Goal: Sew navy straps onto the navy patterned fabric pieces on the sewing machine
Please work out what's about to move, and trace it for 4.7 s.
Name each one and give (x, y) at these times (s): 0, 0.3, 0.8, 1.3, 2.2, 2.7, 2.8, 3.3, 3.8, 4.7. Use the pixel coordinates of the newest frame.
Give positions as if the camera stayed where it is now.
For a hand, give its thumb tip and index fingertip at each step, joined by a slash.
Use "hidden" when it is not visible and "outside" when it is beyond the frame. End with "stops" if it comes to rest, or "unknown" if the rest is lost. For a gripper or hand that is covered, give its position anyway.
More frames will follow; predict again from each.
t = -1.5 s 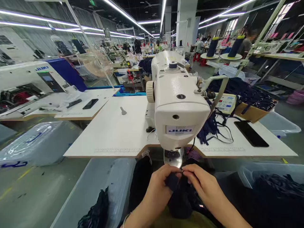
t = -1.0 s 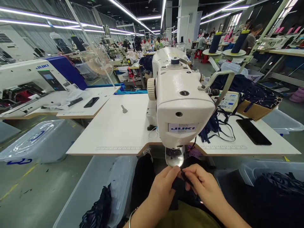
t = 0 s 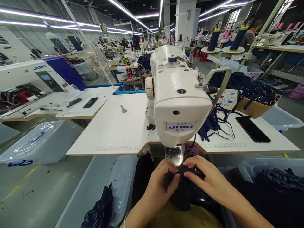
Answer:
navy patterned fabric piece: (181, 190) (181, 184) (179, 184) (178, 181) (179, 185) (178, 179) (179, 178) (184, 175) (186, 172) (185, 168)
navy strap with slider: (184, 168) (184, 158) (186, 163) (193, 165) (190, 161) (181, 151) (181, 149) (180, 149) hidden hidden
left hand: (177, 178)/(175, 180) (177, 173)/(174, 172) (182, 178)/(178, 175) (179, 171)/(176, 172) (182, 175)/(177, 172) (172, 164)/(164, 159) (165, 163)/(155, 155) (172, 171)/(180, 164) (174, 169)/(180, 161) (178, 163)/(178, 152)
right hand: (186, 173)/(183, 166) (191, 163)/(188, 162) (184, 170)/(181, 171) (184, 173)/(185, 170) (182, 168)/(182, 168) (179, 157)/(178, 155) (178, 154)/(179, 151) (177, 151)/(178, 146) (181, 144)/(181, 145) (179, 142)/(175, 141)

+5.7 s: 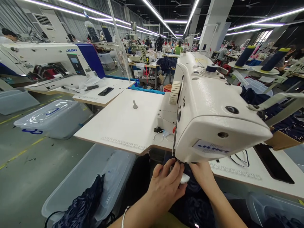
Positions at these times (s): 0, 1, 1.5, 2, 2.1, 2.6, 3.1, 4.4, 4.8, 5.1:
navy patterned fabric piece: (192, 189) (176, 178) (180, 187) outside (201, 220) (196, 217) (191, 206) (189, 194) (191, 192) (190, 191)
left hand: (184, 179)/(185, 166) (176, 180)/(176, 180) (187, 190)/(191, 185) (185, 221)/(174, 225) (183, 208)/(182, 206) (180, 190)/(176, 194) (182, 197)/(182, 198) (178, 178)/(186, 170) (177, 174)/(185, 166) (177, 173)/(185, 165)
right hand: (187, 156)/(183, 155) (166, 177)/(164, 176) (173, 198)/(170, 193) (207, 217)/(204, 218) (200, 198)/(200, 204) (188, 180)/(185, 188) (191, 178)/(188, 189) (190, 159)/(190, 160) (189, 154)/(188, 159) (190, 154)/(186, 153)

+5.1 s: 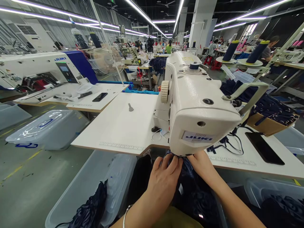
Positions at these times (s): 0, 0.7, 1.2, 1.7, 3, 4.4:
navy patterned fabric piece: (189, 182) (189, 184) (191, 184) (187, 180) (187, 175) (201, 205)
left hand: (175, 167)/(182, 160) (174, 168)/(180, 159) (186, 177)/(183, 161) (178, 177)/(186, 166) (180, 175)/(183, 161) (194, 186)/(189, 197)
right hand: (187, 149)/(183, 148) (186, 150)/(182, 151) (187, 149)/(183, 151) (187, 153)/(188, 155) (186, 151)/(188, 156) (212, 151)/(208, 158)

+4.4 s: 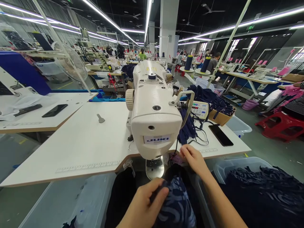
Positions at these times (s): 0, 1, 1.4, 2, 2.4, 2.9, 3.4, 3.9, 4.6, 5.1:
navy patterned fabric piece: (175, 203) (155, 180) (154, 182) (153, 179) (154, 179) (155, 179) (158, 180) (161, 181) stops
navy strap with slider: (177, 151) (170, 154) (170, 156) (173, 153) (172, 151) (174, 152) hidden hidden hidden hidden
left hand: (168, 187)/(165, 199) (157, 180)/(162, 175) (151, 178)/(157, 174) (153, 176)/(161, 173) (153, 176)/(164, 172) (149, 177)/(163, 173) (156, 177)/(162, 170) (157, 176)/(161, 165) stops
right hand: (183, 149)/(182, 156) (165, 155)/(164, 157) (164, 163)/(165, 162) (159, 160)/(162, 163) (159, 159)/(163, 165) (161, 160)/(162, 161) (161, 151)/(160, 155) (157, 149)/(153, 151) (159, 153)/(156, 154) (160, 151)/(155, 152)

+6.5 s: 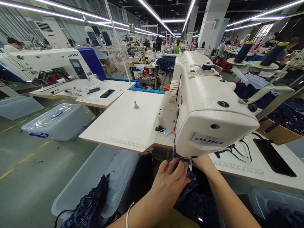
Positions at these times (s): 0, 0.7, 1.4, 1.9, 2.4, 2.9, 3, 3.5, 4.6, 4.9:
navy patterned fabric piece: (190, 185) (193, 185) (192, 186) (192, 196) (193, 222) (189, 194) (190, 195) (191, 191) (193, 174) (196, 175)
left hand: (188, 177)/(187, 164) (190, 173)/(188, 162) (189, 174)/(188, 162) (187, 178)/(192, 164) (197, 218)/(189, 223) (179, 179)/(188, 171) (182, 178)/(189, 169) (185, 173)/(189, 162) (195, 187)/(187, 163) (189, 186)/(189, 164)

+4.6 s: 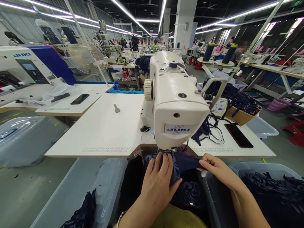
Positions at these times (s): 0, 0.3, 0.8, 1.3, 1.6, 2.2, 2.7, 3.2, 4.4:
navy patterned fabric piece: (178, 165) (180, 165) (166, 159) (163, 158) (164, 157) (162, 156) (162, 156) (166, 155) hidden
left hand: (180, 176)/(171, 156) (175, 176)/(173, 156) (159, 172)/(168, 161) (162, 170)/(170, 162) (161, 171)/(169, 162) (162, 167)/(169, 157) (163, 167)/(169, 158) (160, 168)/(168, 157) (140, 171)/(136, 179)
right hand: (200, 159)/(207, 166) (201, 157)/(202, 157) (173, 156)/(174, 151) (176, 155)/(171, 150) (175, 153)/(169, 150) (174, 150)/(173, 158) (174, 150)/(172, 157) (175, 149)/(172, 151) unknown

